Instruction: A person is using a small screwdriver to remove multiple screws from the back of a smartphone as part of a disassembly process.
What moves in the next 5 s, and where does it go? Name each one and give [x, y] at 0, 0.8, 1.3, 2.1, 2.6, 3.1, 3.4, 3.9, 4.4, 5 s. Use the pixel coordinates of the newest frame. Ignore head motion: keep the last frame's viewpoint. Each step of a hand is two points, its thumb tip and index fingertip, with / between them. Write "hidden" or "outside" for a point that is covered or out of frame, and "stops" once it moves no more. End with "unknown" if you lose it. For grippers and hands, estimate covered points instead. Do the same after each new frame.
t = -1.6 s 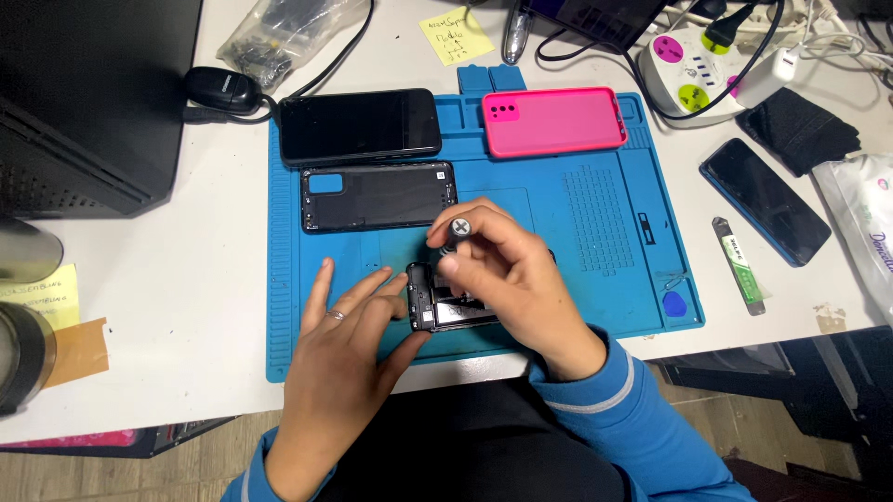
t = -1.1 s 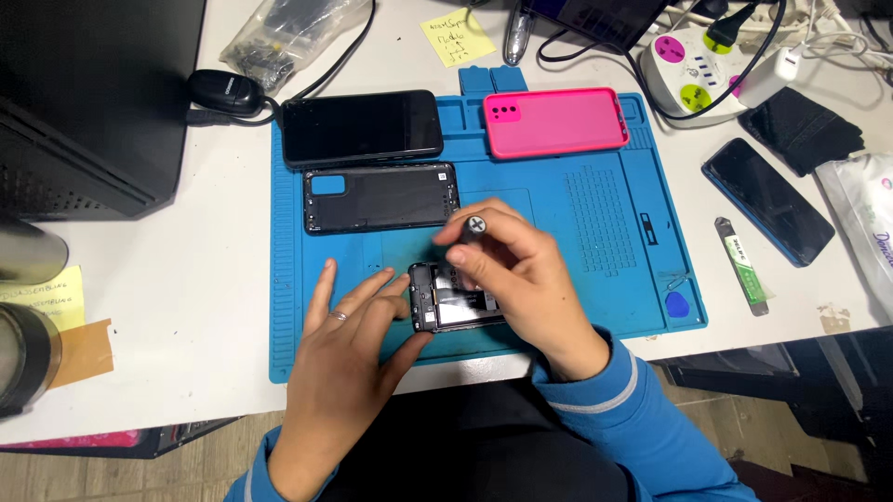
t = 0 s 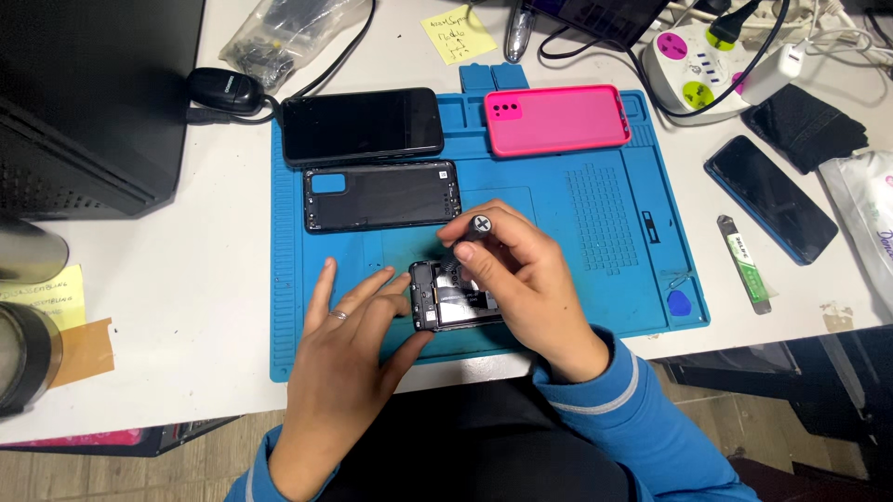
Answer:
small dark precision screwdriver: [465, 243] [445, 251] [447, 251] [455, 254] [465, 243] [469, 242] [473, 233] [474, 233] [472, 234] [447, 255]
left hand: [428, 332]/[407, 319] [428, 333]/[407, 320] [428, 332]/[406, 321] [428, 333]/[404, 320] [428, 333]/[407, 320] [428, 333]/[407, 320] [428, 333]/[407, 320] [429, 333]/[405, 320] [433, 336]/[405, 313] [391, 307]/[392, 317]
right hand: [460, 245]/[443, 242] [452, 253]/[424, 235] [433, 275]/[427, 254] [439, 262]/[425, 257] [450, 250]/[444, 249] [455, 248]/[448, 249] [464, 233]/[456, 228] [469, 223]/[470, 228] [471, 226]/[468, 228] [443, 252]/[438, 247]

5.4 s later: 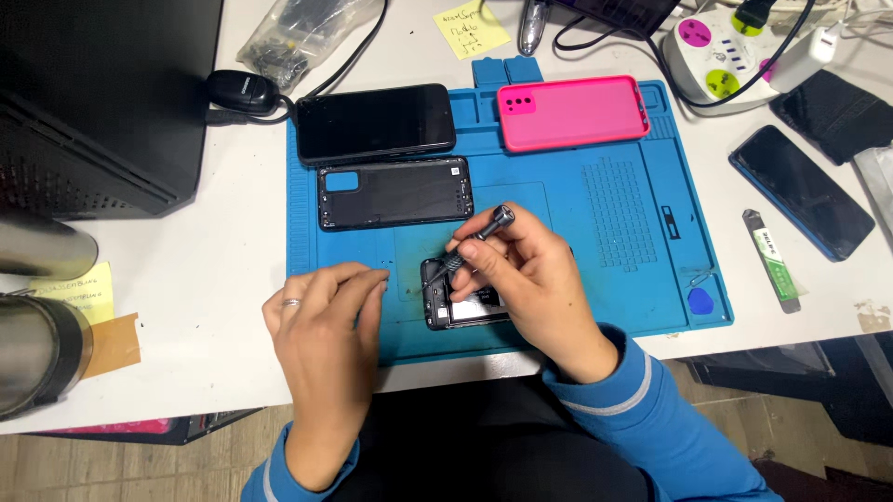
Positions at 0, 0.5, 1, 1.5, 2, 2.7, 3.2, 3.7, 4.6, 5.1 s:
small dark precision screwdriver: [466, 247] [474, 241] [461, 247] [439, 263] [434, 256] [437, 252] stops
left hand: [382, 283]/[386, 276] [400, 300]/[399, 289] [419, 310]/[417, 305] stops
right hand: [464, 246]/[459, 239] [470, 242]/[462, 234] [457, 249]/[450, 243] [425, 266]/[412, 268] [426, 264]/[432, 259] [439, 248]/[419, 254] [427, 264]/[443, 250] [434, 256]/[440, 253] [434, 255]/[415, 213] [435, 255]/[410, 243]

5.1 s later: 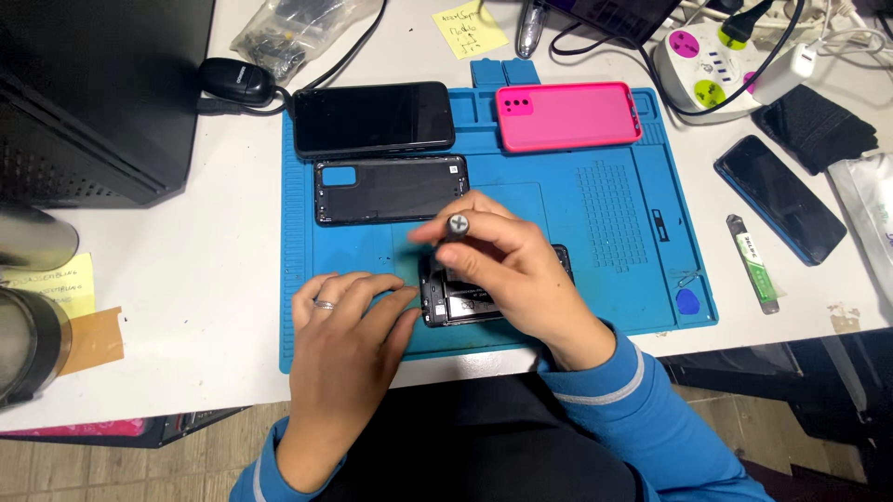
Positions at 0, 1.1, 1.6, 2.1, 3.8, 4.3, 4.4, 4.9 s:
small dark precision screwdriver: [446, 245] [449, 240] [468, 234] [459, 238] stops
right hand: [441, 248]/[415, 236] [449, 246]/[445, 239] [455, 238]/[449, 233] [450, 243]/[439, 238] [442, 244]/[427, 237] [451, 241]/[441, 234] [453, 240]/[444, 233] [441, 248]/[443, 244]

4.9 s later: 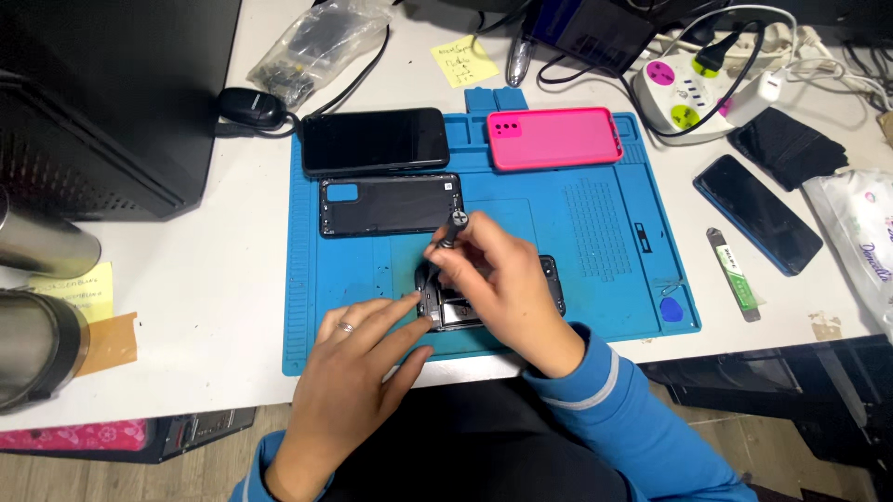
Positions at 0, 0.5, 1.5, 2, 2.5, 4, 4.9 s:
small dark precision screwdriver: [445, 247] [447, 246] [442, 251] [444, 262] [449, 252] [448, 269] [438, 267]
right hand: [435, 255]/[437, 252] [445, 245]/[436, 241] [445, 248]/[420, 239] [432, 264]/[419, 255] [451, 250]/[429, 243] [450, 267]/[436, 267] [439, 276]/[437, 268]

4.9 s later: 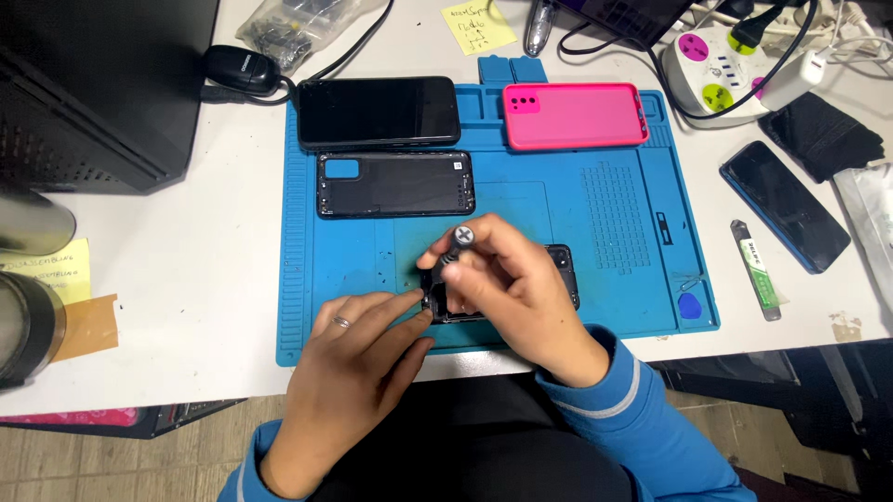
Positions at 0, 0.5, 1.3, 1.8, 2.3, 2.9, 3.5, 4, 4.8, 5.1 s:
right hand: [449, 269]/[447, 260] [437, 268]/[437, 262] [428, 281]/[420, 277] [439, 260]/[432, 259] [446, 252]/[422, 253] [443, 259]/[445, 256] [439, 263]/[428, 258] [441, 256]/[432, 246] [447, 253]/[432, 244] [450, 246]/[440, 236]

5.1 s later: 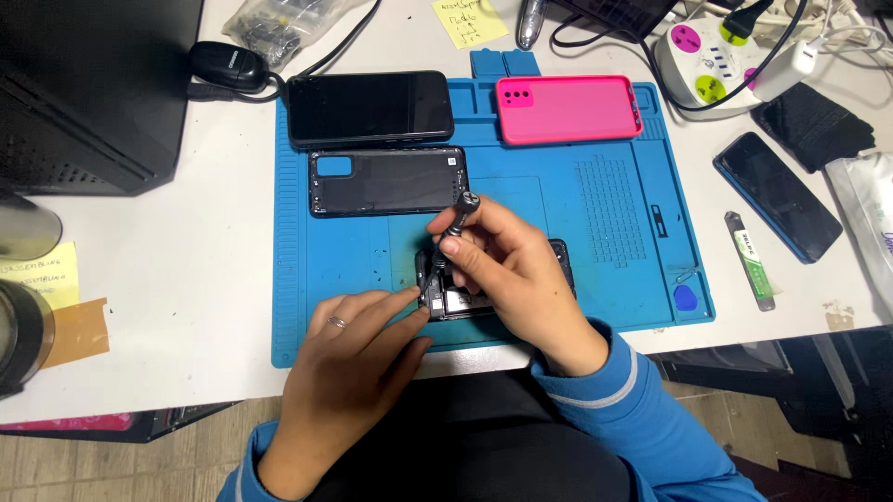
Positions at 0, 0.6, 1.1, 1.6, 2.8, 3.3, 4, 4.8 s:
small dark precision screwdriver: [449, 238] [447, 241] [441, 255] [442, 253] [460, 257] [478, 348] [473, 343] [463, 356]
left hand: [424, 339]/[425, 317] [424, 340]/[426, 317] [423, 340]/[425, 318] [424, 338]/[425, 316] [424, 338]/[425, 317] [425, 340]/[424, 316] [425, 338]/[425, 315] [394, 309]/[395, 292]
right hand: [444, 242]/[434, 232] [441, 247]/[425, 239] [442, 256]/[423, 250] [441, 255]/[422, 256] [455, 253]/[442, 251] [481, 357]/[464, 338] [473, 351]/[456, 334] [492, 389]/[452, 368]

